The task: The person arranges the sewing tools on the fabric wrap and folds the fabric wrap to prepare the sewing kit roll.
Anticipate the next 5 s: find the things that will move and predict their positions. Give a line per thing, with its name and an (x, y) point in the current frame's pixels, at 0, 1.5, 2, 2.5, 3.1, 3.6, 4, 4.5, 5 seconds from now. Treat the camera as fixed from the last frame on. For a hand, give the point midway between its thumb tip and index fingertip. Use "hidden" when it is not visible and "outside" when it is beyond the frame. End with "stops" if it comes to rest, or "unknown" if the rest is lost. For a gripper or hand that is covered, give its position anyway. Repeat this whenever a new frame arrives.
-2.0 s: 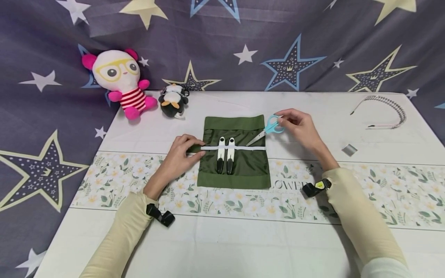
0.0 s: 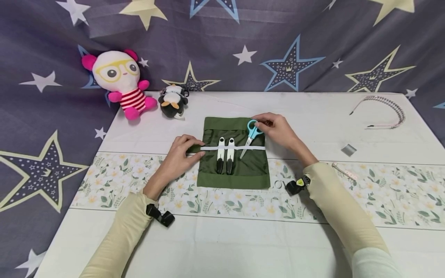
blue-handled scissors: (250, 139) (245, 145) stops
right hand: (249, 122) (241, 128) (239, 129) (238, 131) (237, 132) (238, 130) (252, 126) (281, 125) (310, 133)

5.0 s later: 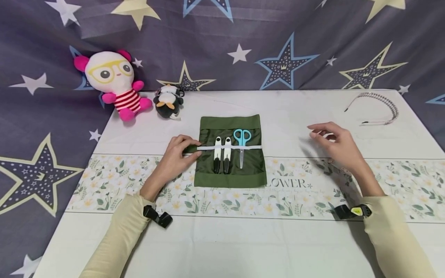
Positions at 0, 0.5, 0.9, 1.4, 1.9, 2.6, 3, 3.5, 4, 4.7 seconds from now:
pale pink seam ripper: (340, 168) (340, 168) (340, 168) (340, 168) (340, 168) (341, 166) (340, 165) (337, 162) (324, 156) (304, 145)
right hand: (305, 131) (328, 144) (342, 157) (345, 167) (343, 173) (347, 169) (345, 166) (342, 163) (330, 155) (307, 142)

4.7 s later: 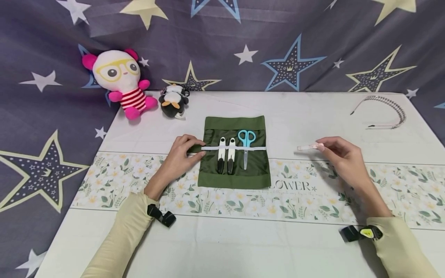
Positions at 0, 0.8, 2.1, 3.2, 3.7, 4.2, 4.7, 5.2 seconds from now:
pale pink seam ripper: (309, 148) (286, 140) (252, 129) (229, 127) (220, 129) (214, 135) (212, 137) (211, 137)
right hand: (313, 145) (289, 136) (253, 124) (229, 119) (218, 122) (212, 129) (210, 130) (209, 131)

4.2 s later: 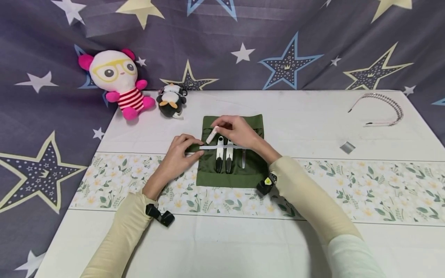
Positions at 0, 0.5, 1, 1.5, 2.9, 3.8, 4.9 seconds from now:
pale pink seam ripper: (212, 134) (210, 136) (209, 137) (208, 138) (206, 142) (206, 143) (205, 146)
right hand: (210, 128) (208, 129) (207, 130) (204, 131) (202, 133) (202, 134) (200, 138)

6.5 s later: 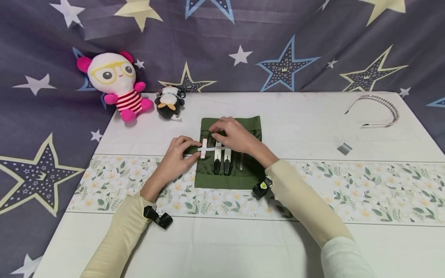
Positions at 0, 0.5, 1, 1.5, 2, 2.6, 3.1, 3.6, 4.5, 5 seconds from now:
small gray needle packet: (344, 148) (344, 148) (344, 148) (344, 148) (344, 148) (343, 147) (324, 142) (298, 139) (265, 137) (260, 138)
left hand: (197, 149) (197, 148) (212, 147) (233, 147) (245, 148) (249, 149) (247, 150) stops
right hand: (207, 134) (231, 128) (272, 126) (321, 129) (344, 140) (341, 148) (321, 142) (296, 139) (261, 135) (255, 135)

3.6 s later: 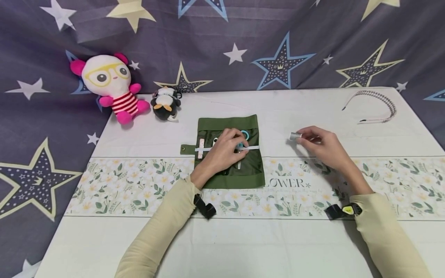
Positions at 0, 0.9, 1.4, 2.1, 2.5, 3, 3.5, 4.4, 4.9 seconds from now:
small gray needle packet: (295, 137) (261, 136) (256, 137) (254, 139) (252, 141) stops
right hand: (293, 137) (258, 133) (252, 134) (251, 135) stops

